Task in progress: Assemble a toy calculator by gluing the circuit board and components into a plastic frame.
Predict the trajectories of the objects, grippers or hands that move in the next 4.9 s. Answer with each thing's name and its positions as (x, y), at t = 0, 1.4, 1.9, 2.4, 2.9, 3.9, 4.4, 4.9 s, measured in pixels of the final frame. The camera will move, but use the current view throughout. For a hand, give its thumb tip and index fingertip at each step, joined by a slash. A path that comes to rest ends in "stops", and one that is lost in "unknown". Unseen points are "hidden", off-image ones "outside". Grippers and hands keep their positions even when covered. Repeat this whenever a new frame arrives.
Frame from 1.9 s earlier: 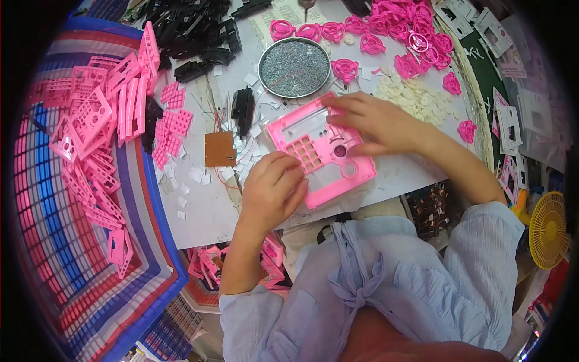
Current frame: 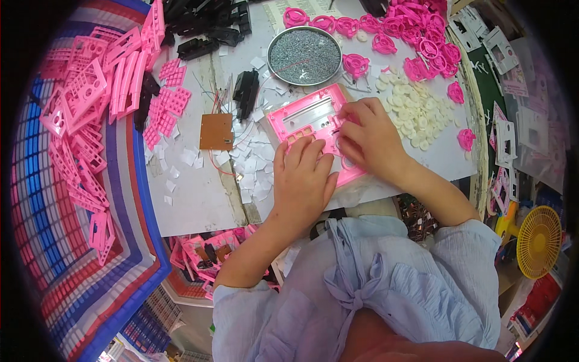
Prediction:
gray electric screwdriver: hidden (416, 21) (505, 160) (441, 109) (446, 113) (402, 133) (466, 36) (439, 3)
brown circuit board with wires: (216, 132) (216, 132) (216, 132) (216, 132) (216, 132) (216, 132) (217, 132) (185, 140)
left hand: (334, 176)/(329, 158) (320, 69)/(296, 75) (367, 193)/(345, 188) (331, 166)/(308, 168) (337, 159)/(335, 145) (335, 165)/(338, 154) (211, 136)/(196, 140) (181, 149)/(183, 149)
right hand: (344, 141)/(344, 131) (374, 36)/(359, 14) (452, 209)/(437, 157) (374, 133)/(369, 106) (377, 131)/(374, 107) (338, 144)/(337, 120) (430, 38)/(429, 15) (419, 77)/(431, 50)

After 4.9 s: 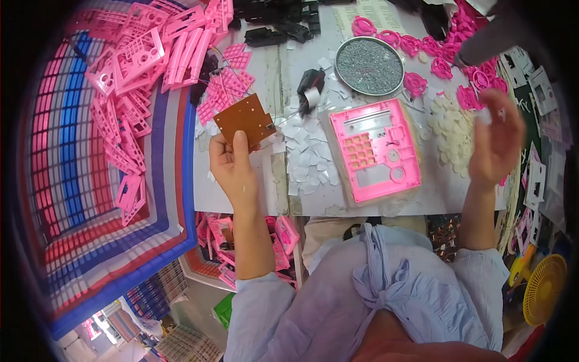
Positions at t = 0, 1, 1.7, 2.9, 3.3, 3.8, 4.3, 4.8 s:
brown circuit board with wires: (244, 122) hidden (216, 150) (214, 149) (181, 148) (258, 160) (262, 162) (240, 179)
pink keypad button sheet: (241, 83) (238, 73) (375, 172) hidden (359, 152) stops
left hand: (239, 130)/(239, 130) (236, 79)/(238, 83) (307, 161)/(312, 152) (213, 146)/(196, 149) (179, 148)/(183, 146) (241, 155)/(254, 138) (234, 162)/(263, 130) (222, 183)/(242, 147)
right hand: (473, 108)/(486, 85) (365, 152)/(358, 143) (382, 173)/(375, 162) (367, 208)/(354, 152) (365, 190)/(349, 151) (340, 165)/(333, 150) (319, 137)/(316, 129) (362, 163)/(351, 147)

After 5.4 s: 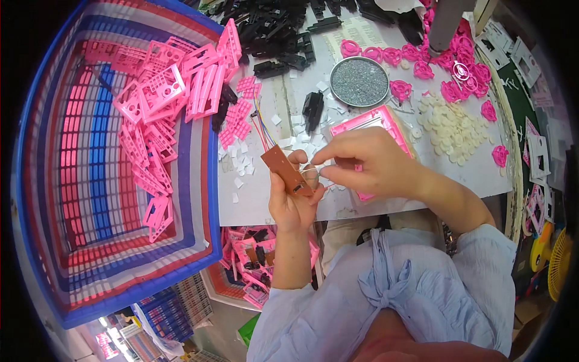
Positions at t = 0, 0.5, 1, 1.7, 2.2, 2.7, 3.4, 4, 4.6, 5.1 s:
brown circuit board with wires: (287, 171) (277, 169) (293, 177) (284, 170) (316, 179) (320, 187) (325, 179) (305, 177) (310, 178) (328, 185)
left hand: (265, 173)/(286, 153) (256, 173)/(289, 155) (263, 179)/(291, 155) (259, 175)/(288, 157) (291, 174)/(314, 156) (294, 181)/(315, 165) (293, 175)/(319, 161) (275, 178)/(299, 156) (280, 181)/(303, 162) (298, 188)/(317, 160)
right hand: (334, 176)/(324, 165) (347, 162)/(324, 156) (330, 154)/(332, 165) (375, 221)/(386, 240) (375, 181)/(381, 205) (394, 178)/(398, 192) (403, 213)/(401, 195) (369, 246)/(356, 230) (367, 184)/(363, 177) (348, 184)/(344, 198)

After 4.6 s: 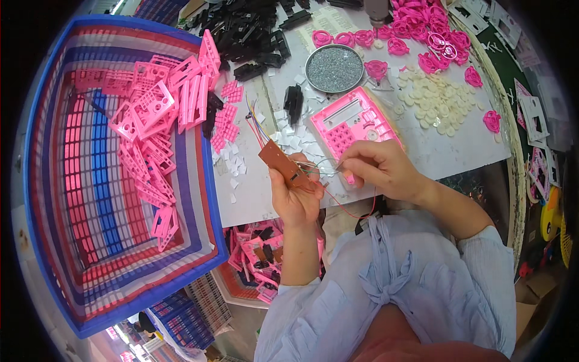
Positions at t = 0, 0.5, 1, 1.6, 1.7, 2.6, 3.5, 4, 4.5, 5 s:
brown circuit board with wires: (285, 166) (302, 171) (293, 168) (293, 166) (286, 168) (318, 173) (325, 172) (357, 180) (367, 138) (349, 139)
left hand: (265, 175)/(283, 153) (280, 178)/(297, 149) (272, 180)/(289, 158) (278, 180)/(275, 159) (269, 179)/(270, 160) (301, 176)/(316, 159) (307, 172)/(324, 160) (347, 184)/(356, 173) (370, 211)/(367, 184) (340, 182)/(335, 164)
right hand: (347, 165)/(344, 160) (333, 169)/(332, 184) (341, 181)/(348, 196) (353, 204)/(365, 227) (373, 214)/(383, 237) (350, 190)/(351, 183) (407, 177)/(405, 170) (403, 201)/(383, 179) (360, 135)/(352, 127) (342, 135)/(333, 125)

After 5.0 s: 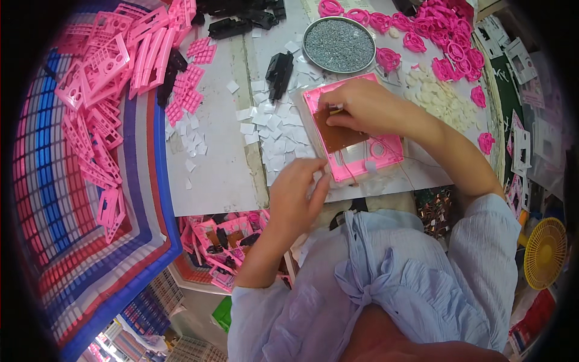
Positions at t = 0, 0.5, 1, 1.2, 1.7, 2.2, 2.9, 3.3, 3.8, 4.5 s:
gray electric screwdriver: (423, 8) (423, 8) (423, 8) outside (513, 86) (520, 131) (423, 78) (410, 69) (479, 98) (428, 115)
left hand: (327, 180)/(324, 158) (350, 183)/(341, 148) (334, 47)/(330, 42) (339, 40)/(335, 39) (353, 135)/(355, 128) (357, 156)/(357, 148) (348, 148)/(338, 150) (347, 146)/(341, 145) (355, 139)/(353, 134) (323, 36)/(314, 38)
right hand: (335, 123)/(325, 109) (353, 157)/(341, 129) unknown

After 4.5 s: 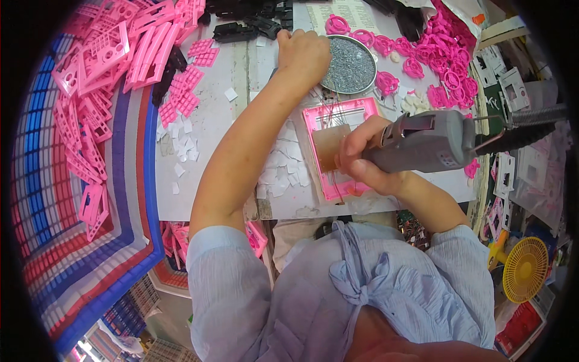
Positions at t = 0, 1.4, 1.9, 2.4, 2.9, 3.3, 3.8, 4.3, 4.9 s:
gray electric screwdriver: (423, 145) (386, 109) (408, 62) (379, 54) stops
left hand: (328, 52)/(319, 54) (330, 190)/(326, 184) (351, 193)/(352, 187) (342, 169)/(342, 163) (335, 164)/(337, 155) (340, 164)/(338, 161) (340, 167)/(342, 165) (339, 162)/(341, 155) (334, 173)/(338, 161)
right hand: (345, 169)/(350, 150) (308, 135)/(316, 121) (332, 116)/(329, 80) (352, 162)/(350, 156) (359, 155)/(361, 154) (356, 157)/(357, 155) (355, 171)/(357, 159) (352, 181)/(351, 169) (348, 187)/(346, 178)

